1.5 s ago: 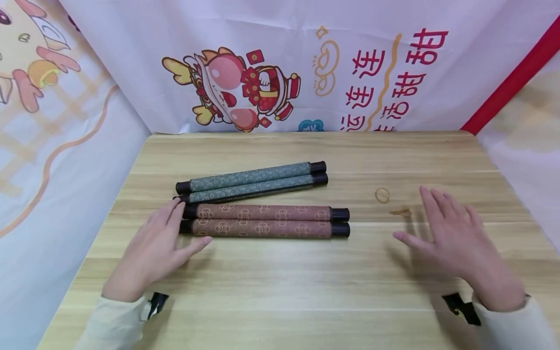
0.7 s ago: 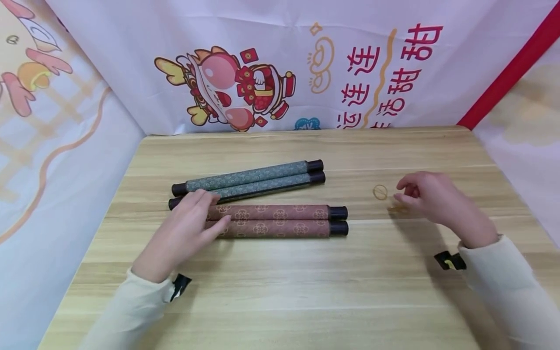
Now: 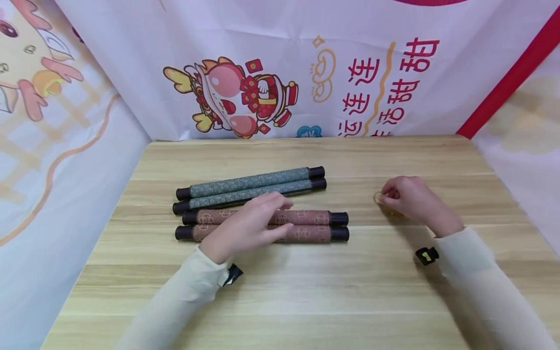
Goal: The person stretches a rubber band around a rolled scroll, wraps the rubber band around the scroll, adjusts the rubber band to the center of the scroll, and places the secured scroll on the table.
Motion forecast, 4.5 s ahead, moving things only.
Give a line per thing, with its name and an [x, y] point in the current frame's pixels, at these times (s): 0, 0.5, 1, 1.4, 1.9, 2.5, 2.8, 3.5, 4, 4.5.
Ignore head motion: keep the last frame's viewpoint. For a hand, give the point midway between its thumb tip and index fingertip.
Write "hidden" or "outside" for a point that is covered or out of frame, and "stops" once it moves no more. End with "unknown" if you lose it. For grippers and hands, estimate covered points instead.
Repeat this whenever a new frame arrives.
yellow rubber band: [380, 197] [378, 199] [372, 197] [354, 194] [338, 194] [331, 203] [331, 211] [330, 206] [325, 197] [322, 188]
left hand: [289, 215] [312, 208] [316, 205] [314, 202] [314, 199] [321, 203] [327, 208] [320, 203] [308, 191] [299, 185]
right hand: [375, 199] [372, 200] [366, 196] [352, 189] [338, 190] [331, 200] [329, 205] [332, 206] [338, 199] [337, 191]

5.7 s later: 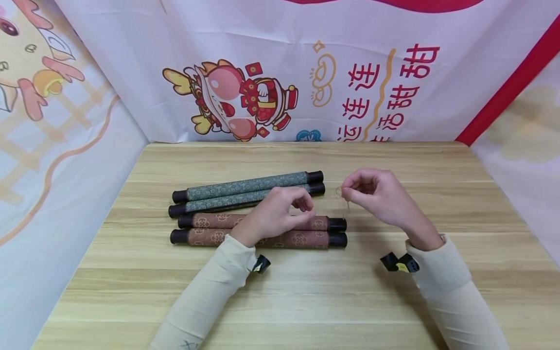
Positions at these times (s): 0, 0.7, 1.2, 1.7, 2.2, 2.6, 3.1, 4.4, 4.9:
brown rolled scroll: [259, 230] [259, 230] [259, 231] [261, 231] [261, 229] [262, 225] [264, 224] [262, 228] [270, 234]
yellow rubber band: [343, 198] [345, 196] [351, 196] [348, 195] [349, 196] [345, 204] [343, 207] [336, 213] [341, 221]
left hand: [309, 212] [302, 218] [295, 231] [298, 233] [296, 229] [297, 224] [300, 220] [300, 223] [307, 235]
right hand: [338, 191] [345, 193] [347, 194] [347, 198] [349, 200] [346, 202] [343, 205] [336, 208] [335, 208]

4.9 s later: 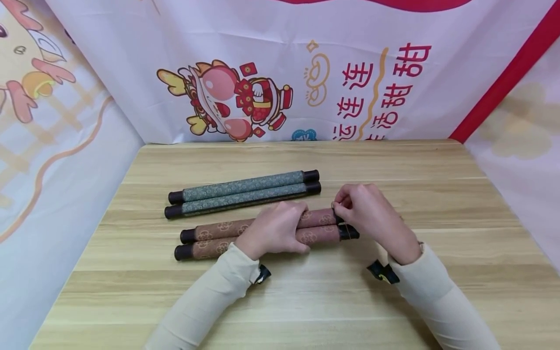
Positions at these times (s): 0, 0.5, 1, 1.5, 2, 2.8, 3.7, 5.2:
brown rolled scroll: [266, 233] [261, 232] [253, 227] [259, 233] [264, 238] [267, 238] [247, 214] [248, 212]
yellow rubber band: [337, 219] [329, 215] [318, 203] [315, 210] [321, 216] [323, 217] [306, 203] [305, 203]
left hand: [303, 233] [300, 227] [291, 215] [297, 229] [302, 238] [310, 229] [303, 188] [307, 185]
right hand: [331, 206] [322, 215] [318, 218] [317, 217] [319, 212] [314, 200] [308, 248] [309, 236]

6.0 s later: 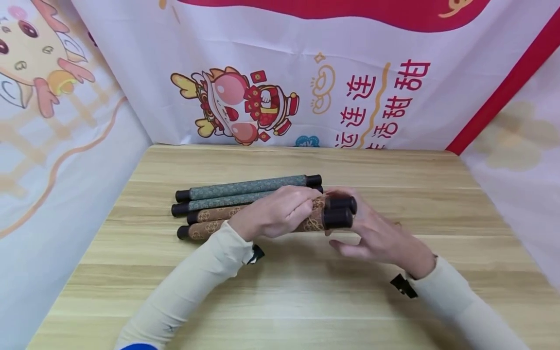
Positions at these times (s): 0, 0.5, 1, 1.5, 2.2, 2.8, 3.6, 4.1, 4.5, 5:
yellow rubber band: [322, 214] [327, 214] [334, 217] [335, 218] [322, 220] hidden hidden [301, 220] [298, 216] hidden
left hand: [316, 200] [321, 202] [318, 208] [337, 212] [321, 218] [333, 215] [341, 216] [305, 219] [293, 218] [334, 216]
right hand: [323, 234] [335, 223] [339, 193] [333, 195] [334, 196] [338, 195] stops

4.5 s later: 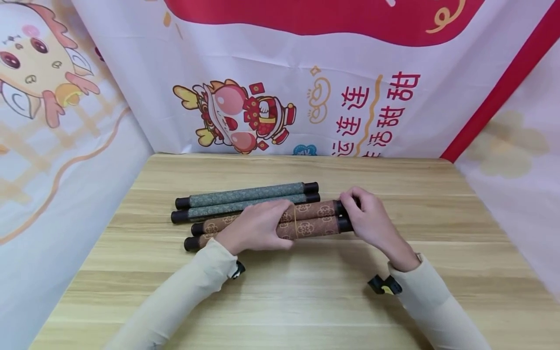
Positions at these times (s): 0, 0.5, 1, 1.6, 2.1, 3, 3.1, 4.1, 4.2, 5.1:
brown rolled scroll: [269, 226] [268, 228] [266, 228] [269, 228] [267, 228] [270, 230] [269, 233] [242, 215] [238, 207] [227, 164]
yellow rubber band: [295, 222] hidden hidden [274, 228] [272, 229] [269, 231] [269, 233] [244, 215] [240, 206] hidden
left hand: [291, 223] [330, 221] [312, 226] [278, 227] [293, 225] [271, 230] [271, 233] [245, 219] [241, 212] [232, 173]
right hand: [336, 198] [334, 200] [333, 201] [336, 200] [335, 200] [335, 203] [334, 205] [340, 220] [343, 220] [371, 216]

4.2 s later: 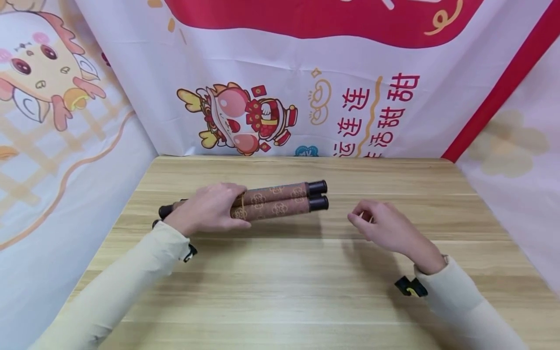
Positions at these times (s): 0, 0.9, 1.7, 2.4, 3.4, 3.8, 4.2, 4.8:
brown rolled scroll: [242, 207] [230, 165] [226, 173] [230, 176] stops
yellow rubber band: [243, 206] hidden hidden hidden hidden [236, 176] stops
yellow rubber band: hidden [382, 227] [382, 227] [390, 229] [389, 227] [378, 219] [362, 216] [338, 212]
left hand: [244, 212] [235, 174] [230, 181] [233, 186] [271, 174] [295, 193] [310, 213] [322, 224]
right hand: [345, 219] [373, 215] [380, 223] [392, 226] [392, 226] [382, 222] [368, 221] [339, 217]

